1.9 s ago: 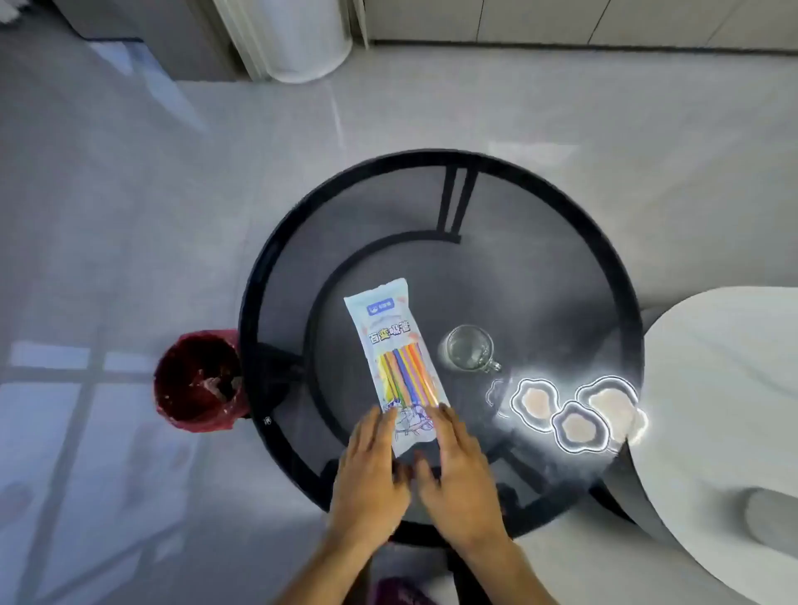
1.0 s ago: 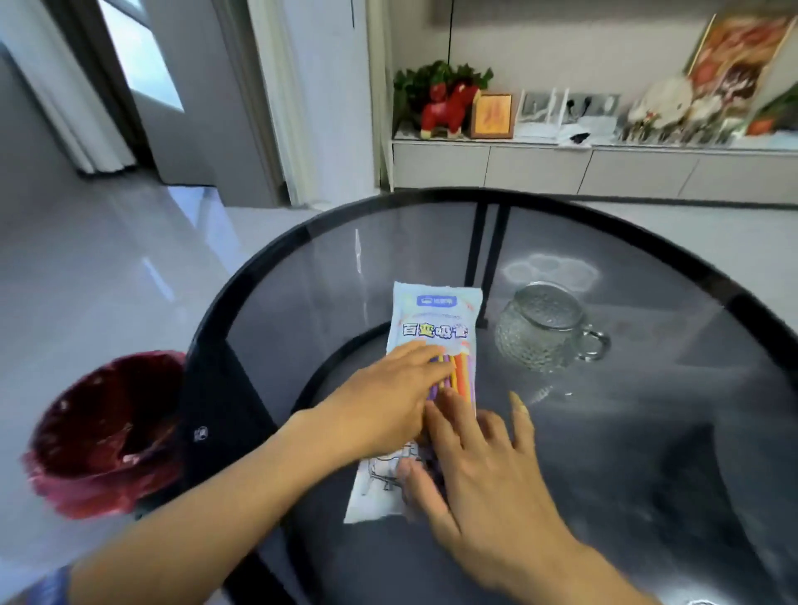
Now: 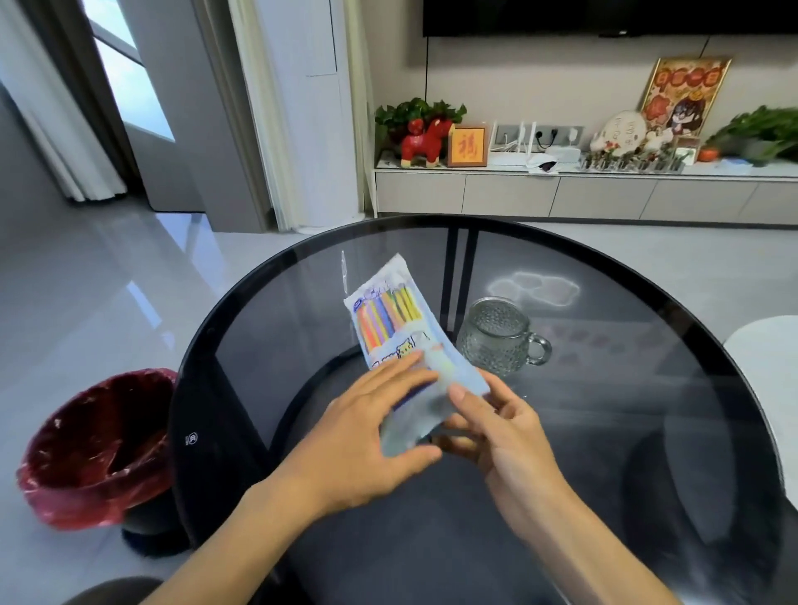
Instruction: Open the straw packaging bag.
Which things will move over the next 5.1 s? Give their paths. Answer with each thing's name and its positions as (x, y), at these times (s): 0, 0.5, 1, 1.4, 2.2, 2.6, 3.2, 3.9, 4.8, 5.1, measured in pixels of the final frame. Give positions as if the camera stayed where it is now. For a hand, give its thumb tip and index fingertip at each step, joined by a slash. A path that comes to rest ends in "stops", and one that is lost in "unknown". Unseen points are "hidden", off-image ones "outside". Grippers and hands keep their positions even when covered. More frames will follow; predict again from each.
light blue straw packaging bag: (409, 349) (432, 324) (450, 313) (465, 321) (467, 315) (455, 318) (436, 327) (424, 349) (391, 270) (424, 236)
left hand: (437, 442)/(442, 373) (439, 385)/(434, 327) (452, 389)/(450, 345) (453, 386)/(459, 345) (471, 397)/(472, 349) (469, 399)/(470, 368) (454, 409)/(451, 408) (401, 373)/(403, 369) (351, 346)/(364, 330) (367, 333)/(381, 313)
right hand: (446, 395)/(439, 373) (443, 395)/(446, 375) (446, 381)/(449, 370) (457, 377)/(448, 373) (470, 387)/(474, 402) (473, 392)/(482, 406) (460, 406)/(481, 421) (450, 412)/(462, 404) (459, 351)/(441, 349) (482, 334)/(473, 318)

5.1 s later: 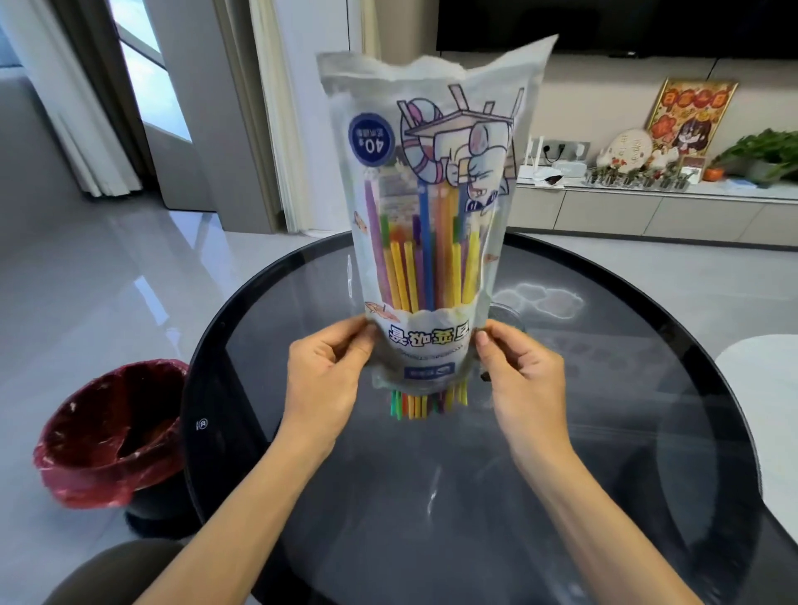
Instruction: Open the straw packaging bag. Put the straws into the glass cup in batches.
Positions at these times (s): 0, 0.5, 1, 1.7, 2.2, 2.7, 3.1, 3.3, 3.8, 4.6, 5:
light blue straw packaging bag: (428, 243) (345, 252) (355, 333) (362, 334) (342, 326) (337, 326) (337, 326) (337, 326) (337, 326) (337, 326) (347, 326)
bunch of yellow and purple straws: hidden hidden (429, 396) (434, 396) (553, 349) (459, 382) (442, 398) (432, 399) (576, 254) (552, 302) (552, 302)
left hand: (371, 331)/(385, 312) (403, 342)/(392, 324) (409, 442)/(417, 384) (418, 444)/(420, 383) (419, 415)/(415, 368) (440, 392)/(452, 359) (473, 439)/(482, 454) (470, 429)/(485, 443) (417, 367)/(422, 353) (409, 370)/(426, 362) (417, 410)/(423, 366)
right hand: (479, 336)/(470, 320) (464, 344)/(454, 330) (419, 399)/(428, 414) (429, 401)/(450, 424) (587, 399)/(610, 424) (534, 347)/(490, 403) (435, 384)/(411, 370) (425, 374)/(415, 372) (603, 226)/(593, 214) (546, 365)/(557, 354) (420, 378)/(441, 394)

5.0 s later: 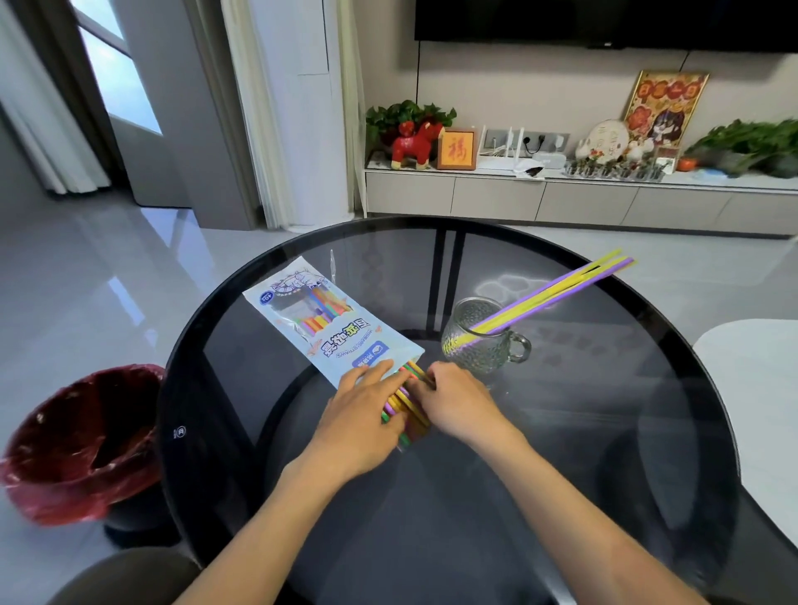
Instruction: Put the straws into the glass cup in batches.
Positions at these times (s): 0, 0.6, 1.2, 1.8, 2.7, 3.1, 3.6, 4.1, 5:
light blue straw packaging bag: (330, 324) (332, 319) (327, 321) (327, 318) (327, 318) (327, 318) (327, 318) (335, 321) (351, 323)
bunch of red, green, purple and orange straws: (419, 377) (471, 372) (549, 335) (454, 380) (470, 370) (588, 250) (551, 297) (566, 299) (566, 299)
bunch of pink, teal and yellow straws: hidden hidden hidden hidden hidden hidden hidden (491, 399) (481, 381)
left hand: (404, 408)/(410, 363) (413, 398)/(409, 355) (410, 395)/(402, 354) (387, 376)/(424, 327) (473, 415)/(481, 422) (389, 357)/(394, 345) (397, 364)/(399, 354) (428, 408)/(422, 367) (430, 406)/(416, 360)
right hand: (407, 375)/(428, 391) (492, 379)/(506, 385) (554, 352)/(560, 384) (459, 394)/(474, 434) (461, 347)/(453, 342) (573, 239)/(574, 237) (541, 293)/(538, 315) (508, 413)/(517, 415) (495, 393)/(516, 412)

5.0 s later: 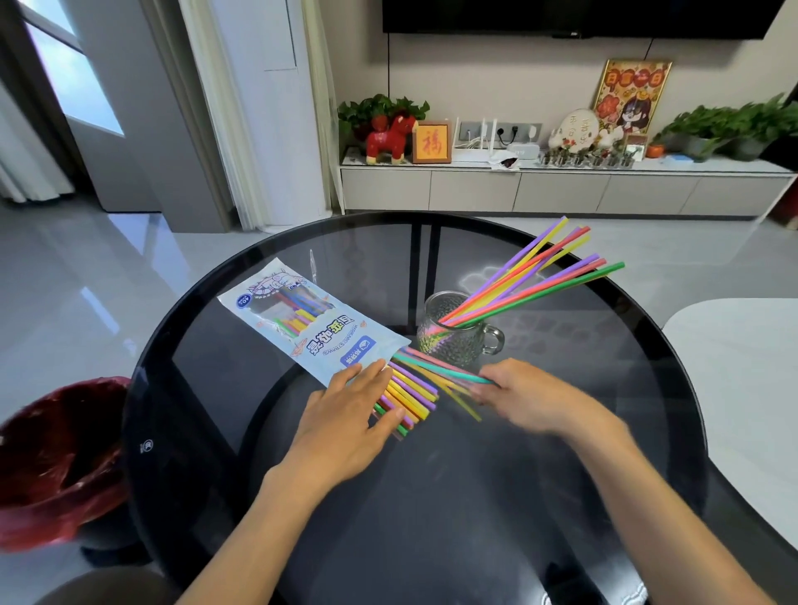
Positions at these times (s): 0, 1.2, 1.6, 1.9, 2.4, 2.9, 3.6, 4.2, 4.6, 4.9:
light blue straw packaging bag: (314, 324) (290, 315) stops
bunch of pink, teal and yellow straws: (455, 374) (416, 379) (275, 232) (363, 343) (458, 329) (517, 258) (504, 264) (492, 262) (501, 274) (505, 284)
left hand: (404, 403)/(390, 357) (355, 374)/(393, 317) (342, 307)/(369, 310) (405, 404)/(409, 410) (424, 442)/(439, 434) (387, 382)/(396, 375) (387, 392)/(395, 394) (395, 390)/(403, 392) (390, 384)/(398, 380) (405, 411)/(391, 368)
right hand: (469, 385)/(490, 404) (405, 395)/(416, 419) (465, 307)/(412, 346) (423, 357)/(413, 327) (424, 349)/(410, 351) (495, 264)/(485, 268) (485, 271)/(507, 288) (452, 271)/(463, 270) (457, 284)/(472, 283) (471, 376)/(496, 362)

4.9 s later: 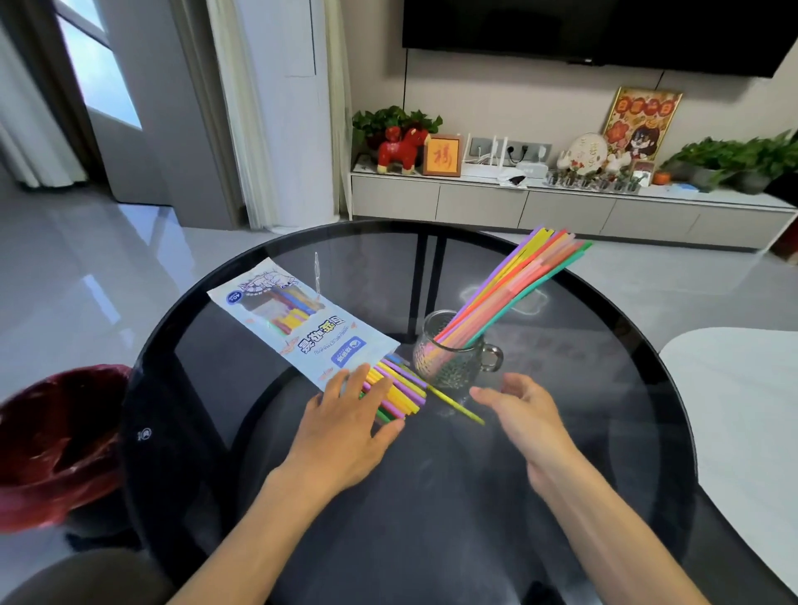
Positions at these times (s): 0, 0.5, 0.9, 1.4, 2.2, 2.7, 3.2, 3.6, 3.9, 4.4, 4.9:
light blue straw packaging bag: (303, 324) (317, 335) (327, 334) (303, 327) (300, 323) stops
bunch of yellow, blue and lilac straws: hidden (396, 404) (397, 395) (420, 376) (508, 332) (485, 315) (412, 339) (428, 346) (443, 346) (500, 300) (516, 275)
left hand: (402, 417)/(391, 374) (376, 438)/(381, 384) (382, 433)/(390, 382) (371, 412)/(371, 370) (367, 408)/(371, 371) (366, 399)/(368, 345) (379, 356)/(397, 347) (423, 410)/(437, 416) (429, 433)/(443, 437) (403, 388)/(410, 371) (378, 383)/(399, 371)
right hand: (469, 387)/(494, 375) (394, 404)/(410, 415) (421, 409)/(420, 392) (458, 396)/(461, 395) (541, 376)/(542, 395) (509, 362)/(505, 380) (521, 298)/(456, 362) (470, 330)/(438, 322) (419, 378)/(397, 364) (485, 298)/(472, 290) (507, 271)/(498, 268)

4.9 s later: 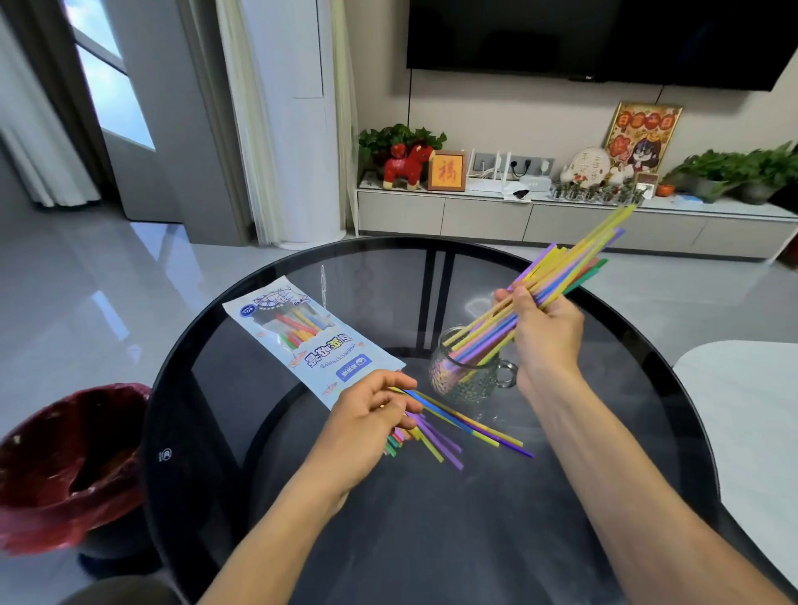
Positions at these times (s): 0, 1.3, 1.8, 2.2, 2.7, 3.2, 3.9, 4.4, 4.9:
light blue straw packaging bag: (312, 341) (322, 350) (327, 349) (326, 348) (315, 346) stops
bunch of yellow, blue and lilac straws: (530, 293) (522, 309) (522, 309) (522, 309) (522, 309) (522, 309) hidden hidden hidden
bunch of dark purple, blue and yellow straws: hidden (425, 416) (447, 410) (492, 401) (489, 416) (400, 327) (574, 300) (535, 293) (524, 302)
left hand: (397, 403)/(418, 390) (409, 444)/(406, 400) (408, 452)/(406, 397) (413, 450)/(405, 400) (400, 416)/(391, 349) (436, 397)/(451, 411) (413, 406)/(421, 400) (416, 404)/(422, 399) (409, 408)/(422, 406)
right hand: (521, 290)/(513, 287) (425, 406)/(433, 414) (458, 414)/(465, 408) (502, 407)/(515, 422) (468, 405)/(466, 431) (501, 349)/(467, 359) (557, 290)/(540, 290) (526, 290)/(509, 296) (510, 295)/(500, 301)

